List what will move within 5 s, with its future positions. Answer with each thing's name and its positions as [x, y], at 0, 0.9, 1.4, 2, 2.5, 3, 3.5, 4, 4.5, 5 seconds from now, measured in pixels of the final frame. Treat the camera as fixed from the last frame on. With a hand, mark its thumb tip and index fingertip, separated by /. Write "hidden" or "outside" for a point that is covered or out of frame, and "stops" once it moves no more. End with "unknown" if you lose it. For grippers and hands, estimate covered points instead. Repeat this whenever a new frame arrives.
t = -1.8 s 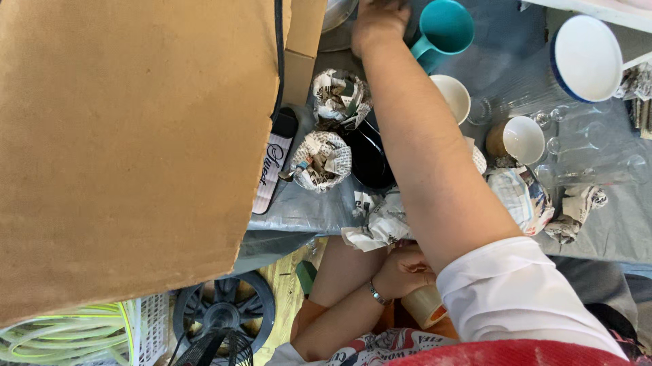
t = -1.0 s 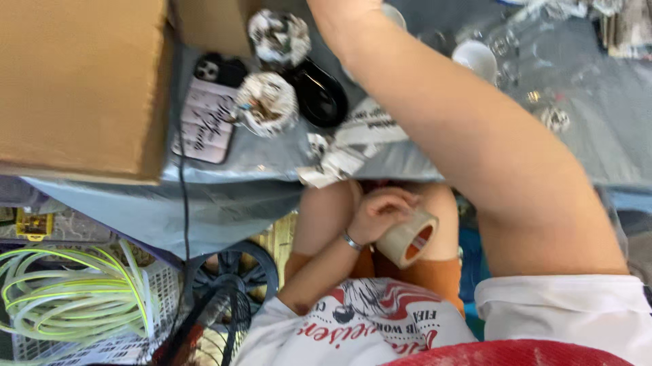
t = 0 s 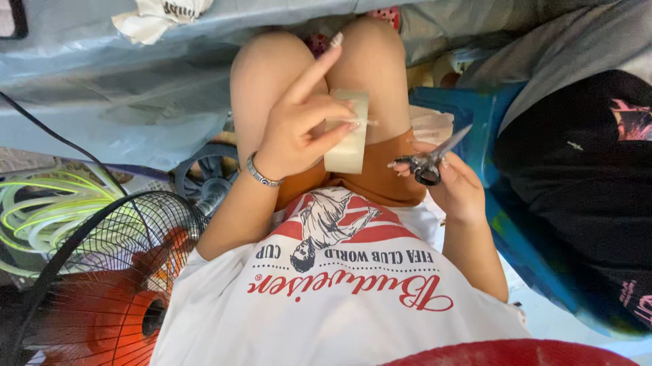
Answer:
roll of clear packing tape: [346, 132] [380, 159] [351, 136] [361, 145] [358, 148] [357, 151] [355, 150] [348, 148] [324, 152] [324, 152]
black-handled scissors: [433, 158] [425, 170] [395, 134] [418, 132] [424, 137] [470, 150] [418, 133] [401, 128] [445, 99] [368, 17]
piece of clear tape: hidden hidden hidden hidden hidden hidden hidden hidden [367, 106] [303, 66]
left hand: [347, 128]/[349, 119] [384, 145]/[387, 136] [355, 140]/[355, 116] [364, 139]/[369, 119] [358, 128]/[362, 117] [361, 121]/[361, 119] [361, 119]/[356, 116] [354, 120]/[350, 115] [345, 125]/[355, 107] [280, 80]/[305, 61]
right hand: [445, 166]/[417, 144] [416, 191]/[415, 159] [340, 193]/[370, 142] [365, 176]/[396, 138] [387, 184]/[405, 131] [480, 182]/[471, 132] [465, 163]/[429, 118] [451, 147]/[411, 117] [474, 125]/[450, 87] [400, 49]/[395, 18]

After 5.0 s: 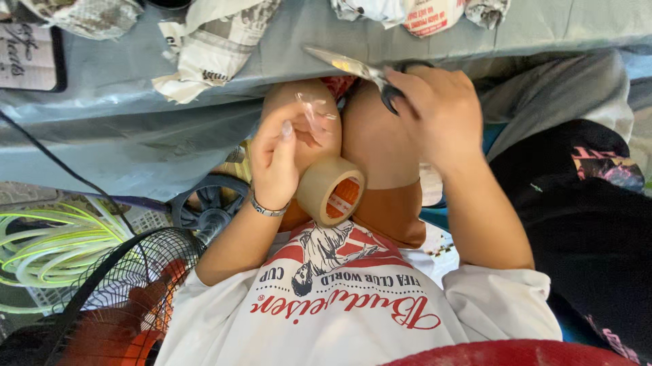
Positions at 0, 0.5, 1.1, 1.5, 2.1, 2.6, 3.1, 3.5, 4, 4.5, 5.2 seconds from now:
black-handled scissors: [371, 73] [340, 33] [368, 43] stops
tall newspaper-wrapped item: [217, 43] [217, 43] [217, 43] outside outside [256, 1] [258, 10] [255, 13] [255, 6] [262, 7] [264, 5]
piece of clear tape: [312, 113] [328, 96] [390, 102] [374, 120] [310, 10] [291, 7] [283, 9] [280, 13] [284, 24] [292, 17] hidden
left hand: [291, 125]/[313, 108] [313, 130]/[319, 94] [316, 110]/[297, 73] [266, 10]/outside [281, 39]/outside [270, 23]/outside [267, 35]/outside [265, 36]/outside [262, 40]/outside [261, 38]/outside [264, 29]/outside
right hand: [399, 99]/[394, 73] [370, 81]/[367, 41] [401, 95]/[393, 107] [384, 111]/[385, 119] [327, 21]/[317, 37] [302, 11]/[298, 32] [287, 9]/[294, 35] [282, 11]/[303, 34] [289, 24]/[294, 27] [294, 15]/[293, 18] [282, 27]/[296, 20]

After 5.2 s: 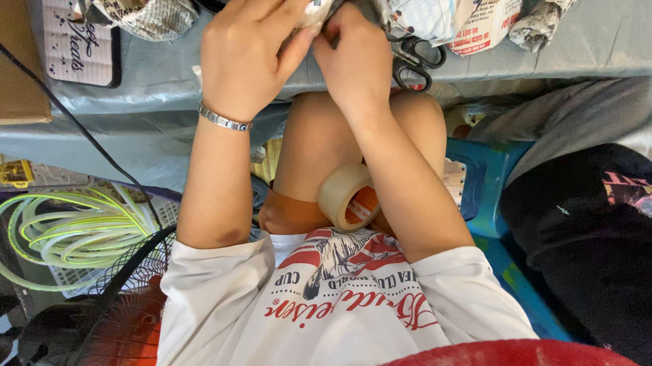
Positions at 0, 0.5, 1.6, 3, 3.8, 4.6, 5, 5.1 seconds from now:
roll of clear packing tape: [349, 197] [349, 197] [349, 197] [349, 197] [349, 197] [371, 183] [369, 173] [368, 173]
tall newspaper-wrapped item: [310, 16] [306, 14] [290, 34] outside hidden hidden hidden hidden
left hand: [304, 37]/[302, 3] [305, 3]/outside [245, 65]/[250, 3] [306, 49]/outside [307, 116]/[286, 85] [370, 213]/[371, 167] [376, 195]/[384, 163] [377, 192]/[386, 163]
right hand: [318, 34]/[332, 29] [311, 61]/[316, 51] [323, 59]/outside [301, 23]/outside [392, 198]/[398, 195] [378, 223]/[366, 203] [371, 219]/[364, 203] [370, 219]/[363, 205]

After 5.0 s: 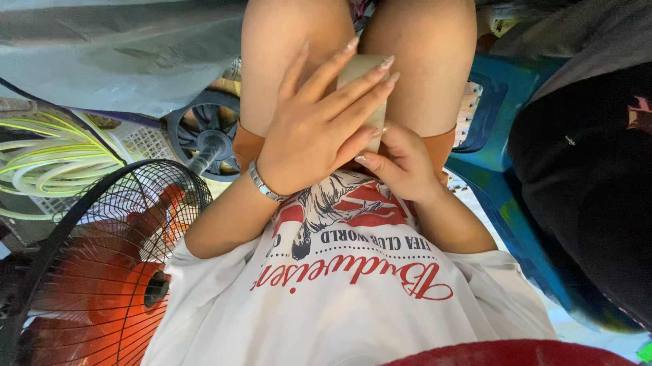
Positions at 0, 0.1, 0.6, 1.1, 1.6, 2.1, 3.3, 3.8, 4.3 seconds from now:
roll of clear packing tape: [364, 104] [362, 103] [356, 104] [352, 128] [357, 118] [358, 79] [357, 68] [359, 79] [356, 70]
left hand: [371, 131]/[384, 89] [373, 127]/[387, 90] [365, 121]/[377, 100] [369, 112]/[352, 106] [358, 107]/[353, 104] [369, 140]/[363, 129] [364, 113]/[415, 64] [355, 85]/[428, 41] [385, 134]/[430, 33]
right hand: [365, 157]/[358, 136] [364, 157]/[357, 139] [355, 159]/[351, 136] [355, 159]/[351, 133] [359, 147]/[361, 138] [369, 129]/[365, 103] [357, 122]/[360, 101] unknown

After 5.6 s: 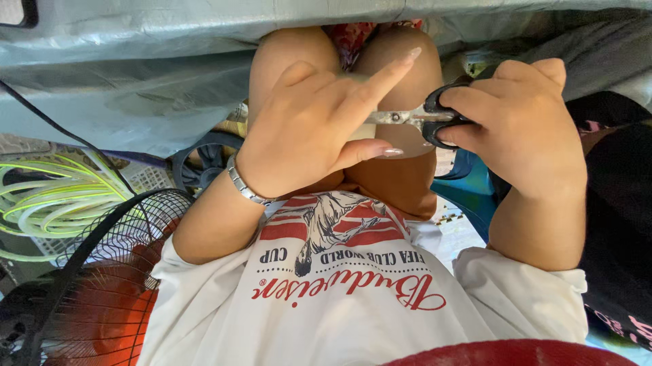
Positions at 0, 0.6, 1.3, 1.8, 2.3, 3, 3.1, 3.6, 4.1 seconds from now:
black-handled scissors: [407, 118] outside outside stops
piece of clear tape: hidden [271, 30] [347, 53] outside outside outside outside outside outside
left hand: [382, 151]/[403, 60] [232, 66]/outside [299, 83]/[264, 7] [227, 5]/outside outside outside outside outside outside
right hand: [441, 141]/[444, 102] [431, 35]/[450, 13] [362, 65]/[368, 54] outside unknown

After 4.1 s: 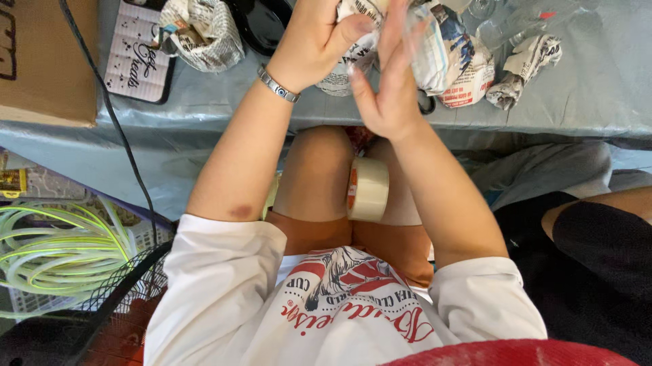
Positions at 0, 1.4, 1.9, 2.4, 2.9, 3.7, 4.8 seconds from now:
piece of clear tape: [413, 36] [371, 49] [369, 34] [373, 45] [397, 65] [368, 29] [364, 27]
left hand: [371, 20]/outside [353, 29]/[362, 16] [351, 28]/[360, 17] [350, 27]/[365, 4] [354, 23]/[374, 1] [368, 33]/[367, 11] [356, 39]/[353, 20]
right hand: [357, 68]/[422, 26] [376, 45]/[381, 48] [379, 33]/[374, 43] [385, 38]/[378, 43] [412, 57]/[403, 64] [368, 38]/[375, 56] [350, 34]/[353, 48]

